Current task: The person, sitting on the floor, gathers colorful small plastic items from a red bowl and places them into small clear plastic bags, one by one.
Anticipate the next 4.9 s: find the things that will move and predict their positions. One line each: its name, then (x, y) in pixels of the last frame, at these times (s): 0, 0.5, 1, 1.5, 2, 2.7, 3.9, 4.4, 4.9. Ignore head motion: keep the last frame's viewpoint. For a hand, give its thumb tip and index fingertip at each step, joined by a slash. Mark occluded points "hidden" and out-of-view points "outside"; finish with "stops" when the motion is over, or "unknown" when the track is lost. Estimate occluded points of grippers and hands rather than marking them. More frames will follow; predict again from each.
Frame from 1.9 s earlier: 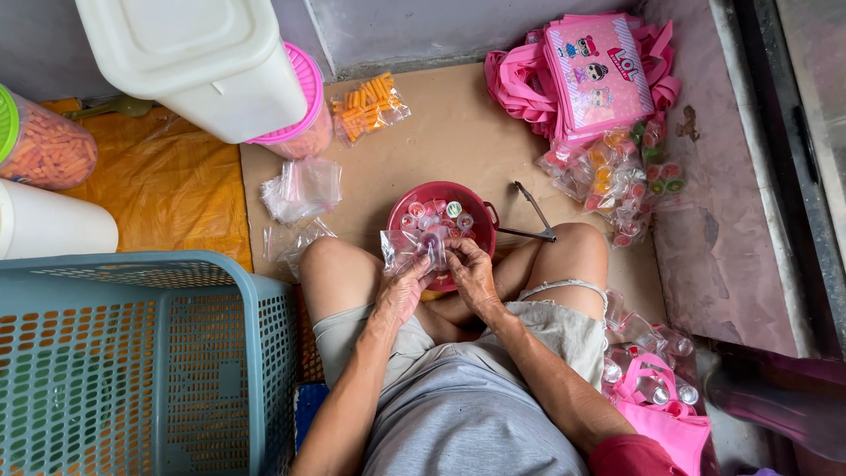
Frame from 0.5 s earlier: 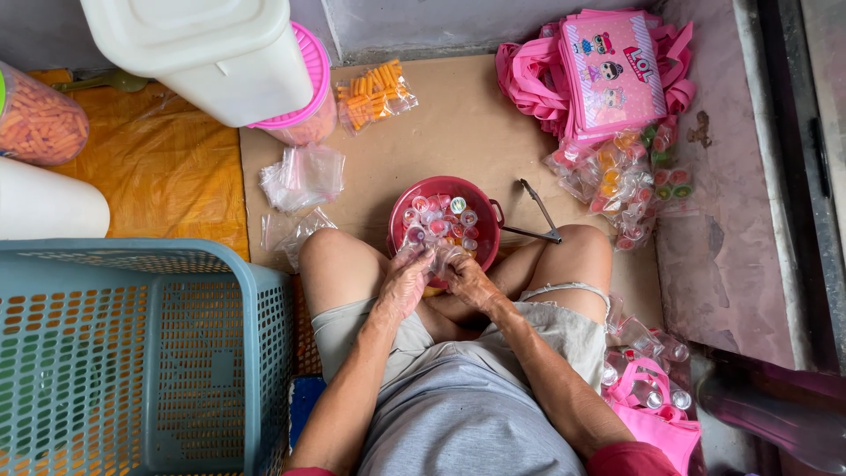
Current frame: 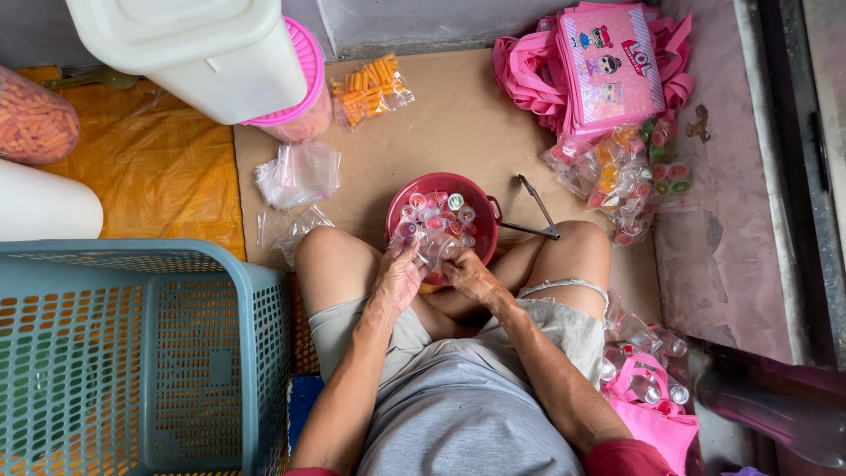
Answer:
small clear plastic bag: (428, 251) (390, 228) (394, 228) (395, 229) (400, 231) (406, 232) (398, 228) stops
purple jelly cup: hidden (367, 218) (374, 218) (378, 220) (382, 222) (390, 222) (381, 219) stops
pale translucent jelly cup: hidden hidden hidden (442, 251) (433, 236) (424, 232) (402, 227) stops
left hand: (423, 242)/(417, 232) (395, 229)/(381, 213) (400, 226)/(388, 214) (414, 232)/(394, 217) (412, 228)/(394, 221) (426, 234)/(405, 219) (416, 231)/(393, 218) stops
right hand: (435, 259)/(425, 266) (453, 250)/(452, 239) (454, 264)/(447, 243) (439, 253)/(436, 247) (437, 243)/(435, 228) (432, 240)/(436, 238) (435, 265)/(428, 262) (421, 243)/(422, 237) (419, 276)/(419, 263)

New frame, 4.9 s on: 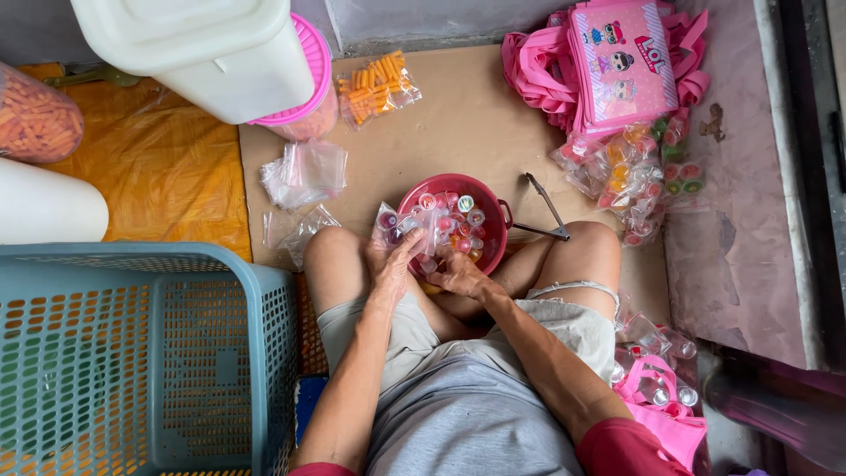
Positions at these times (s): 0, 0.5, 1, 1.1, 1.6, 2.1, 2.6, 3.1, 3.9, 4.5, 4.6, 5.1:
small clear plastic bag: (404, 227) (414, 230) (411, 230) (412, 229) (414, 229) (412, 234) (416, 237) (424, 237) (439, 258) stops
purple jelly cup: (387, 221) (394, 222) (392, 223) (393, 223) (396, 222) (391, 229) (392, 232) (400, 232) hidden hidden hidden hidden
pale translucent jelly cup: (428, 266) (446, 239) (432, 241) (433, 240) (433, 233) hidden hidden hidden hidden hidden hidden hidden
left hand: (423, 230)/(402, 218) (430, 231)/(407, 220) (431, 234)/(406, 220) (432, 234)/(408, 220) (442, 246)/(411, 219) (413, 231)/(403, 219) (422, 240)/(406, 227) (422, 235)/(408, 231) (449, 248)/(448, 251) (434, 240)/(432, 244) (435, 240)/(434, 245) (440, 244)/(440, 247)
right hand: (425, 276)/(425, 263) (443, 252)/(449, 230) (434, 249)/(434, 235) (436, 250)/(437, 235) (438, 245)/(438, 243) (431, 251)/(434, 251) (430, 254)/(434, 254) (436, 244)/(437, 248) (446, 249)/(450, 238) (459, 240)/(467, 230) stops

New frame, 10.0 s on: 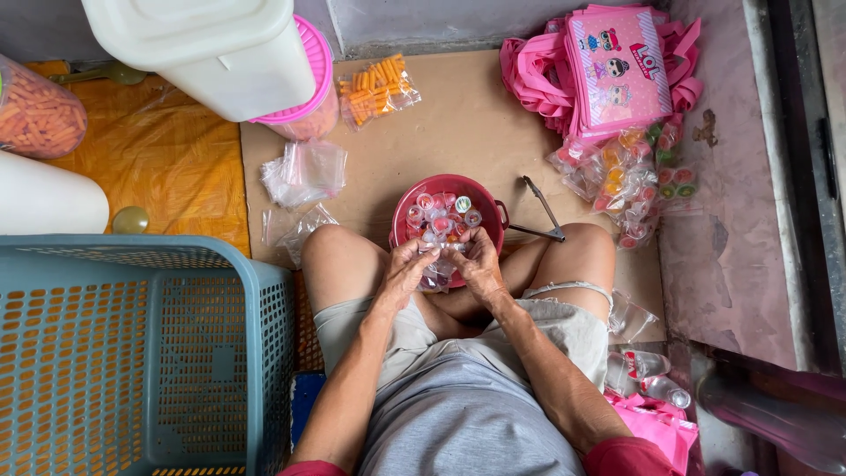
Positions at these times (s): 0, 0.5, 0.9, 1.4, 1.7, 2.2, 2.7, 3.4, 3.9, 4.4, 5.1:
left hand: (446, 250)/(445, 249) (431, 240)/(433, 246) (444, 244)/(441, 249) (440, 247)/(438, 243) (445, 250)/(440, 243) (440, 249)/(434, 242) (438, 247)/(431, 237) (440, 256)/(429, 241) (431, 248)/(418, 239) (440, 251)/(427, 241) (430, 242)/(428, 254)

